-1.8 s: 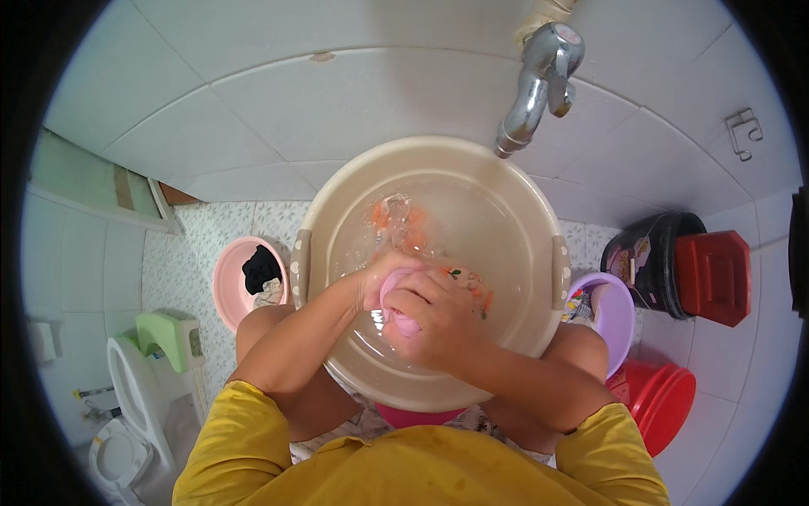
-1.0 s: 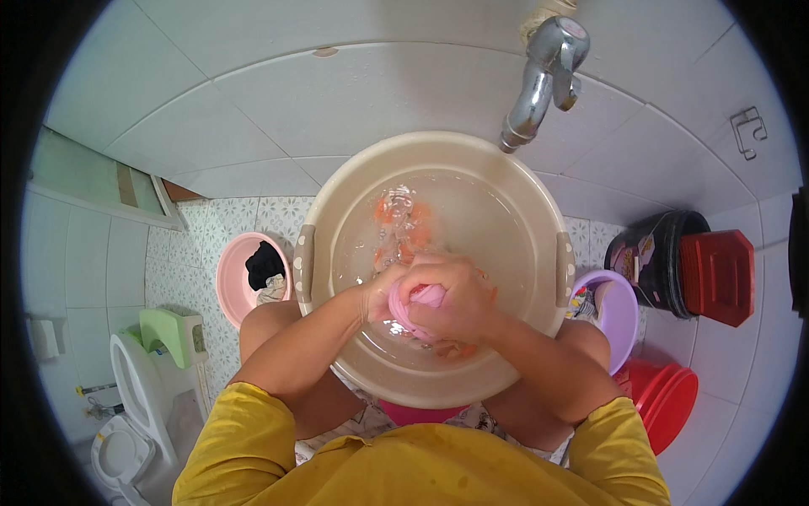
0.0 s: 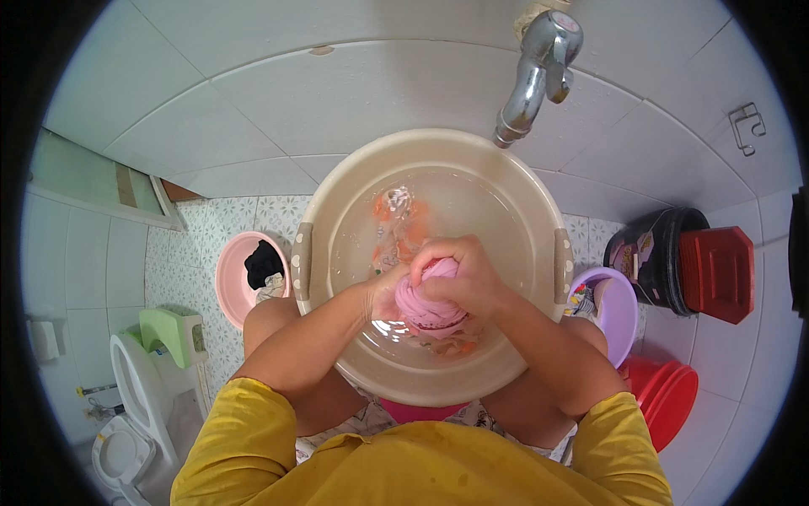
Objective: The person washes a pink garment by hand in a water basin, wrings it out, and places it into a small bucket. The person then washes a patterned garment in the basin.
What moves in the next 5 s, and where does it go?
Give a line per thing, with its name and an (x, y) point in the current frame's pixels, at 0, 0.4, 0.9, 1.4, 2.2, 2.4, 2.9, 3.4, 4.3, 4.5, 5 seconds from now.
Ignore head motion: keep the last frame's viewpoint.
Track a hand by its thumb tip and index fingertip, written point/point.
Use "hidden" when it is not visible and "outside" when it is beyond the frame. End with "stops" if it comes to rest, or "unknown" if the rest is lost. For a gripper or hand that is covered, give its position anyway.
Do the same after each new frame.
pink garment: (430, 300) (432, 296) (432, 296) (417, 245) (270, 290) (247, 294) stops
orange fruit-patterned garment: (404, 240) (404, 240) (404, 240) (404, 240) (404, 240) (404, 240) (404, 240) (410, 291) (426, 279) (438, 277) (435, 276)
left hand: (438, 264)/(458, 279) (438, 254)/(459, 279) (440, 263)/(461, 287) (369, 205)/(380, 214) (245, 301)/(263, 301) (284, 303)/(281, 299) (303, 315)/(299, 305) (368, 264)/(368, 254) (388, 273)/(400, 235) (407, 240)/(396, 209) (419, 275)/(412, 228)
right hand: (426, 290)/(419, 282) (428, 286)/(421, 278) (428, 287)/(421, 279) (419, 243)/(418, 224) (248, 290)/(259, 285) (255, 299)/(267, 286) (236, 293)/(240, 295) (447, 284)/(449, 270) (437, 284)/(424, 267) (472, 246)/(480, 236) (444, 259)/(446, 229)

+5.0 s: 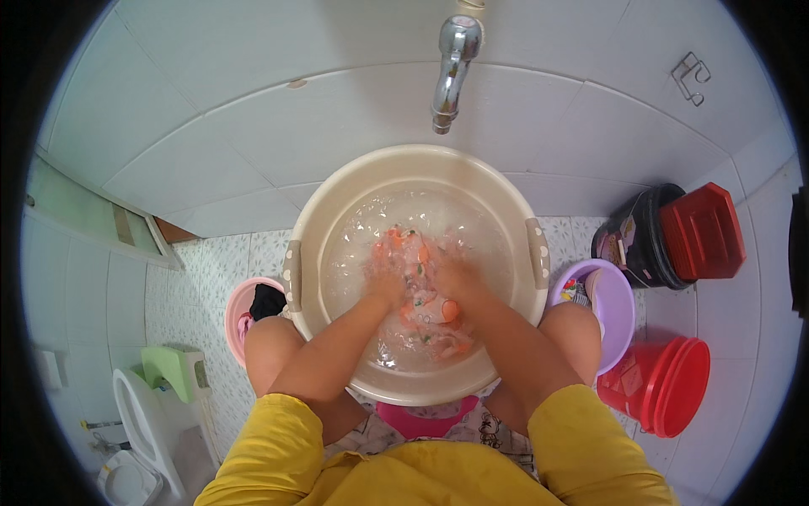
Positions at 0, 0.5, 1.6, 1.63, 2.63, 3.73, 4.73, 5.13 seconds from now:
left hand: (409, 289)/(397, 244) (391, 231)/(398, 238) (409, 267)/(388, 229) (414, 272)/(397, 234) (385, 232)/(384, 232) (385, 249)/(369, 237) (393, 240)/(394, 241) (413, 276)/(403, 250)
right hand: (430, 269)/(429, 241) (433, 248)/(436, 241) (440, 244)/(449, 219) (434, 246)/(442, 217) (447, 230)/(449, 232) (453, 244)/(470, 230) (435, 227)/(448, 221) (428, 255)/(442, 226)

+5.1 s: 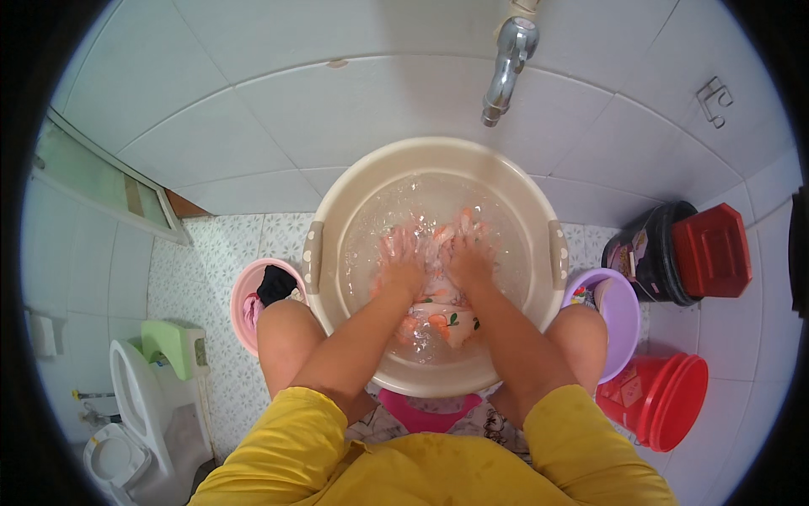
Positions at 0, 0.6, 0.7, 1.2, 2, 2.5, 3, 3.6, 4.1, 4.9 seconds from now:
orange fruit-patterned garment: (436, 286) (424, 279) (434, 276) (430, 276) (428, 278) (436, 282) (424, 268) (423, 284) (421, 281) (427, 269)
left hand: (428, 268)/(420, 241) (391, 216)/(403, 221) (396, 209)/(410, 215) (390, 259)/(383, 217) (400, 243)/(388, 234) (407, 227)/(430, 231) (409, 245)/(393, 214) (408, 277)/(406, 249) (393, 221)/(419, 228) (406, 256)/(395, 215)
right hand: (445, 248)/(460, 220) (460, 229)/(480, 219) (456, 235)/(475, 228) (460, 227)/(480, 219) (449, 245)/(469, 222) (393, 253)/(399, 251) (463, 214)/(471, 219) (434, 251)/(450, 226) (407, 250)/(418, 231) (454, 223)/(472, 204)

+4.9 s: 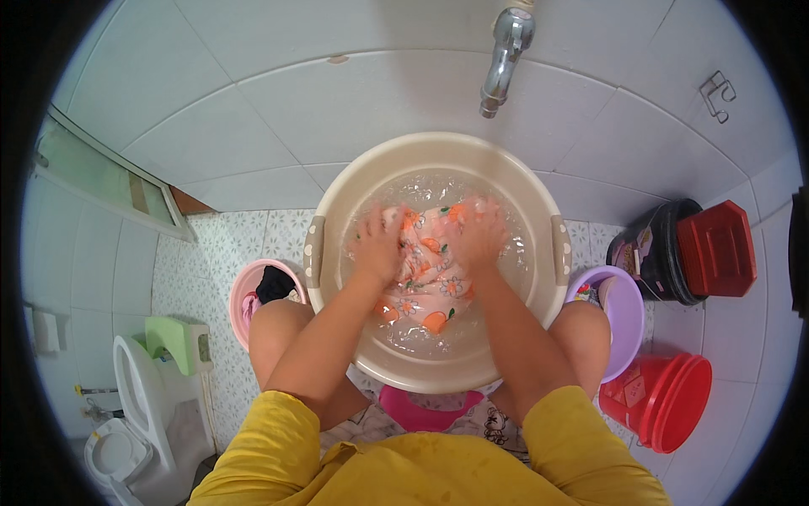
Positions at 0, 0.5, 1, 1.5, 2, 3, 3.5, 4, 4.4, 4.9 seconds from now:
orange fruit-patterned garment: (426, 266) (426, 278) (408, 271) (425, 263) (432, 272) (426, 263) (422, 276) (432, 266) (422, 281) (423, 288)
left hand: (405, 253)/(394, 211) (404, 246)/(395, 218) (391, 207)/(423, 212) (406, 232)/(399, 219) (423, 275)/(422, 248) (416, 248)/(437, 213) (419, 262)/(424, 247) (403, 251)/(396, 246) (411, 260)/(406, 230) (431, 232)/(421, 235)
right hand: (453, 219)/(472, 200) (454, 230)/(463, 215) (398, 238)/(406, 229) (470, 206)/(474, 210) (439, 243)/(455, 213) (454, 218)/(466, 212) (450, 243)/(461, 227) (465, 222)/(458, 213) (447, 248)/(458, 235) (445, 244)/(457, 228)

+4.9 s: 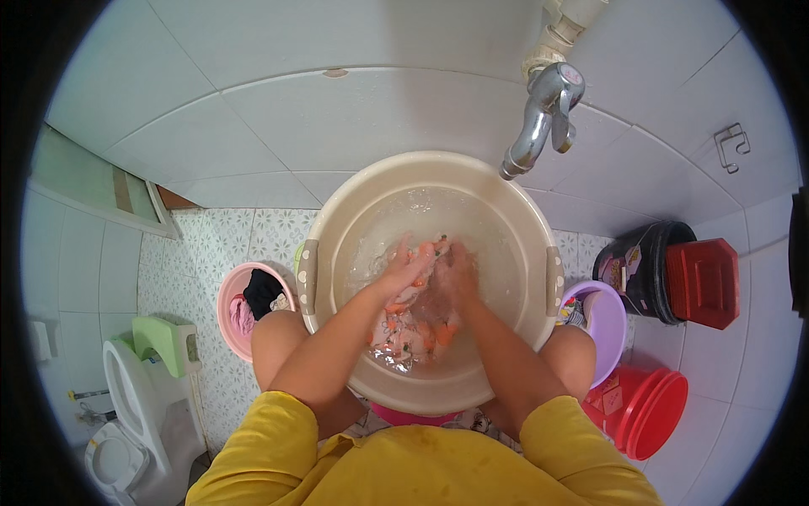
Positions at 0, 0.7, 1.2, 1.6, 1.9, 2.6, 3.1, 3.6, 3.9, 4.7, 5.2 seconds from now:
orange fruit-patterned garment: (415, 304) (418, 298) (422, 299) (421, 287) (416, 297) (420, 290) (416, 290) (411, 291) (417, 291) (419, 301) (418, 293)
left hand: (424, 250)/(413, 248) (408, 246)/(407, 247) (420, 280)/(417, 254) (404, 231)/(393, 223) (381, 225)/(407, 239) (414, 264)/(411, 228) (410, 272)/(405, 248) (400, 230)/(418, 229) (411, 237)/(426, 234) (417, 285)/(420, 247) (394, 252)/(387, 227)
right hand: (438, 260)/(450, 244) (428, 244)/(436, 249) (429, 257)/(437, 229) (428, 246)/(439, 234) (380, 260)/(390, 243) (448, 244)/(468, 214) (434, 263)/(450, 246) (401, 260)/(412, 255) (405, 246)/(415, 252) (430, 275)/(444, 243) (472, 228)/(466, 227)

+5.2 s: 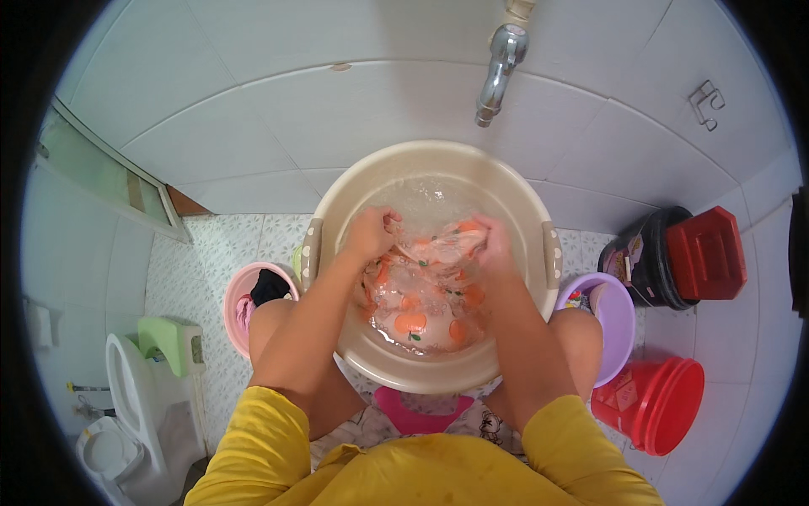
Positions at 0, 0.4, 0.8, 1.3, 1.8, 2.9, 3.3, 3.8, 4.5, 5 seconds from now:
left hand: (400, 239)/(393, 217) (412, 278)/(418, 248) (409, 262)/(401, 235) (402, 245)/(395, 223) (414, 274)/(411, 249) (411, 256)/(404, 232) (400, 231)/(390, 217) (406, 260)/(406, 231) (398, 210)/(434, 221) (417, 235)/(398, 218)
right hand: (475, 217)/(470, 217) (448, 248)/(461, 218) (450, 251)/(458, 244) (473, 235)/(480, 226) (454, 252)/(462, 245) (451, 261)/(466, 245) (465, 233)/(481, 222) (454, 253)/(469, 227) (377, 260)/(396, 253) (453, 226)/(466, 212)

